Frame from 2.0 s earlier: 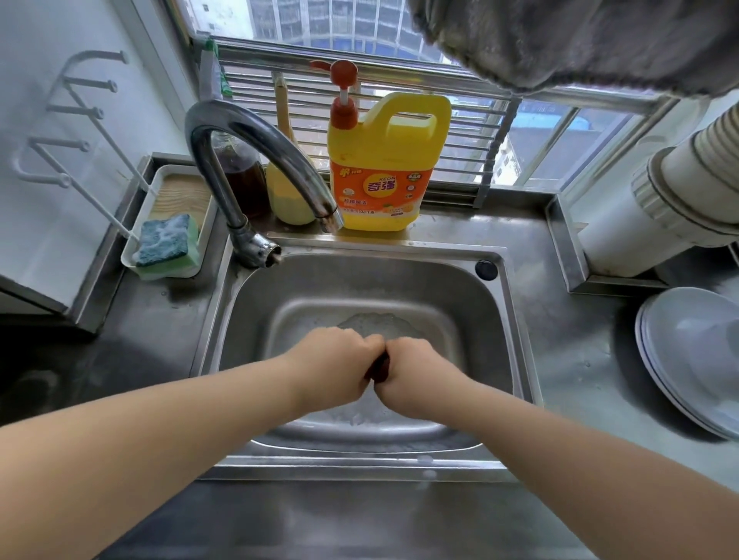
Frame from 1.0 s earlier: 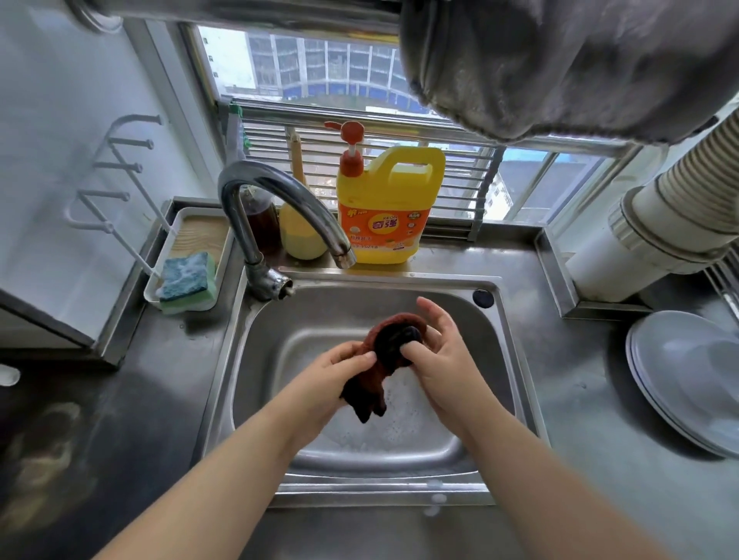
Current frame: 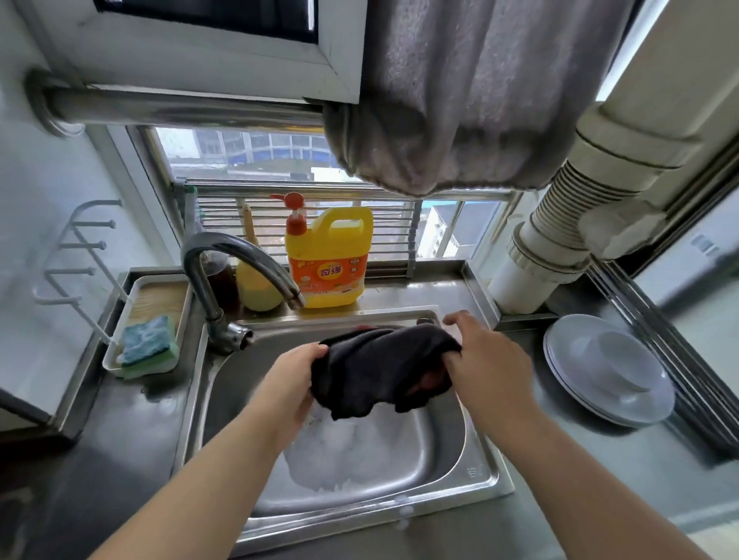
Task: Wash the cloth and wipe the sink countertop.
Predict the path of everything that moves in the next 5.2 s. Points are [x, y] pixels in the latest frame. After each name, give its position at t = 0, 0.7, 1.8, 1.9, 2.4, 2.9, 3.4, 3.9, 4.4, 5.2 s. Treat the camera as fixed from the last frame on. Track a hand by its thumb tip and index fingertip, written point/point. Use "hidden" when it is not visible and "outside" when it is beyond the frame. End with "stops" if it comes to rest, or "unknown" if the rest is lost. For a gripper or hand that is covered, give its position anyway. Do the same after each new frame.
red-brown and black cloth: [381, 367] [425, 374] [457, 329] [461, 307] [449, 344] [500, 409] [428, 399] [174, 390] [130, 403] outside
left hand: [325, 352]/[336, 356] [389, 358]/[397, 360] [374, 291]/[385, 271] [370, 288]/[384, 280] [379, 322]/[390, 312] [478, 387]/[485, 388] [333, 407]/[343, 403] outside/[35, 557] outside outside
right hand: [452, 348]/[443, 321] [482, 359]/[484, 307] [519, 323]/[507, 298] [520, 318]/[508, 292] [500, 309]/[475, 314] [500, 398]/[489, 396] [438, 380]/[433, 377] [174, 415]/[162, 380] [68, 444]/[102, 394] outside

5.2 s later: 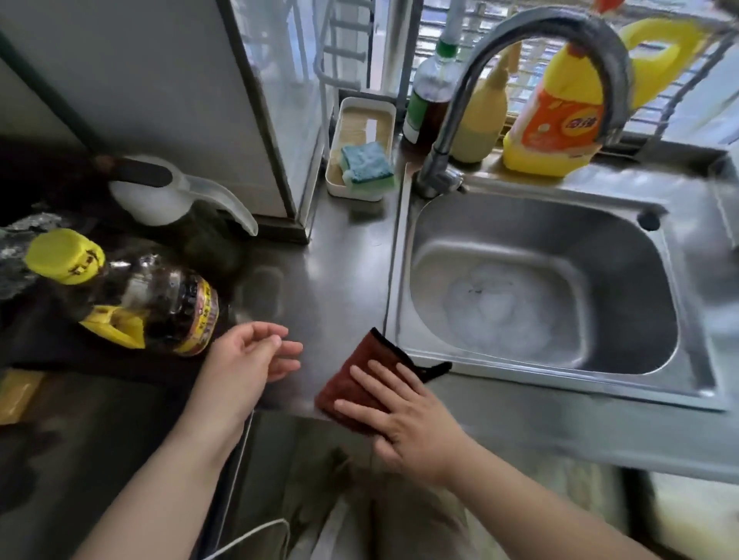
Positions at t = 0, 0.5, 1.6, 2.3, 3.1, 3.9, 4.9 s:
red-brown and black cloth: [369, 379] [542, 401] [605, 379] [686, 223] [600, 167] [622, 190] [546, 162]
yellow dish soap jug with red pump: [581, 106] [581, 106] [581, 106] [581, 106] [581, 106] [597, 112] [607, 28]
left hand: [272, 337]/[287, 334] [453, 332]/[467, 334] [553, 301]/[574, 300] [574, 282]/[592, 279] [574, 201]/[583, 200] [629, 50]/[627, 32] outside
right hand: [376, 441]/[340, 402] [526, 439]/[511, 397] [602, 416]/[571, 380] [658, 229]/[659, 202] [577, 178]/[568, 156] [613, 202]/[603, 178] [530, 169]/[529, 147]

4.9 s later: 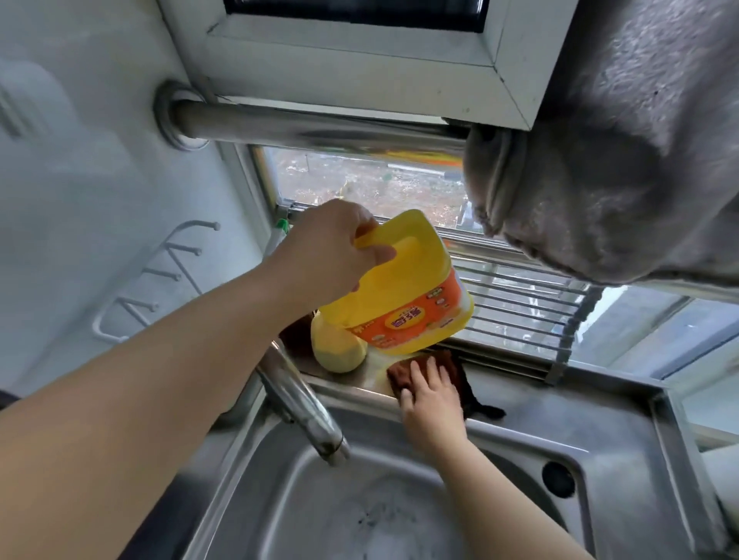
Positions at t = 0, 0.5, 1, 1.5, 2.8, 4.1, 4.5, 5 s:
red-brown and black cloth: [430, 376] [442, 387] [611, 460] outside outside outside outside outside
yellow dish soap jug with red pump: [395, 291] [406, 300] [432, 342] stops
left hand: [395, 241]/[383, 236] [420, 248]/[409, 236] [453, 305]/[453, 275] [628, 558]/[589, 508] outside outside outside outside
right hand: [407, 385]/[415, 354] [425, 400]/[418, 371] [589, 465]/[595, 434] outside/[622, 531] outside outside outside outside

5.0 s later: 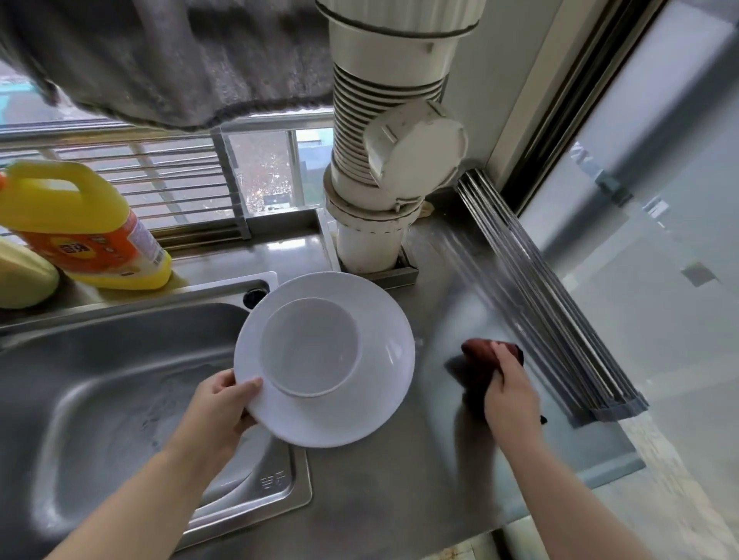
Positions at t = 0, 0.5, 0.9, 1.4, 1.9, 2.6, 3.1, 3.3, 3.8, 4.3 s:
red-brown and black cloth: [490, 360] [403, 352] [381, 361] [376, 336] [471, 413] [492, 470] [359, 416] [311, 417] [26, 552] outside
stack of white plates with a bowl: [323, 357] [253, 360] [262, 367] [256, 362] [353, 356] [443, 334] [463, 333] stops
left hand: [260, 381]/[271, 373] [181, 395]/[190, 384] [184, 405]/[193, 393] [186, 406]/[192, 392] [294, 383]/[303, 374] [403, 353]/[403, 345] [229, 382]/[233, 367] [37, 488]/[48, 468] outside outside
right hand: [495, 371]/[493, 344] [388, 380]/[378, 349] [351, 405]/[329, 384] [349, 367]/[333, 339] [451, 436]/[439, 401] [489, 490]/[463, 456] [356, 447]/[329, 408] [329, 429]/[297, 409] outside outside

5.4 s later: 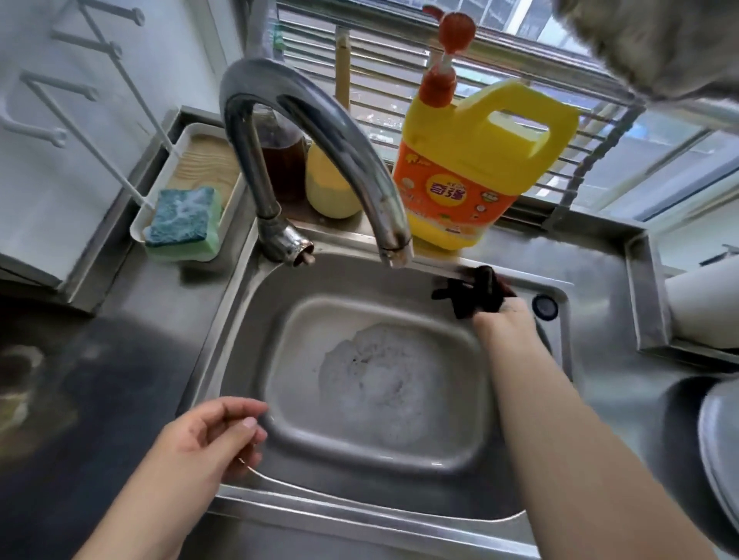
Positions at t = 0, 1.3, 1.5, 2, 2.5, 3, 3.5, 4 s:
red-brown and black cloth: [479, 292] [393, 486] [267, 452] [440, 298] [410, 288] [467, 325] [374, 480] [259, 412]
left hand: [249, 423]/[263, 414] [284, 408]/[301, 398] [233, 409]/[249, 396] [231, 419]/[248, 406] [277, 438]/[292, 426] [283, 419]/[298, 412] [252, 397]/[269, 388] [199, 395]/[218, 390]
right hand: [474, 283]/[480, 272] [366, 476]/[392, 482] [246, 420]/[249, 429] [441, 298]/[431, 291] [414, 291]/[407, 279] [480, 335]/[461, 320] [347, 459]/[375, 474] [272, 399]/[246, 382]

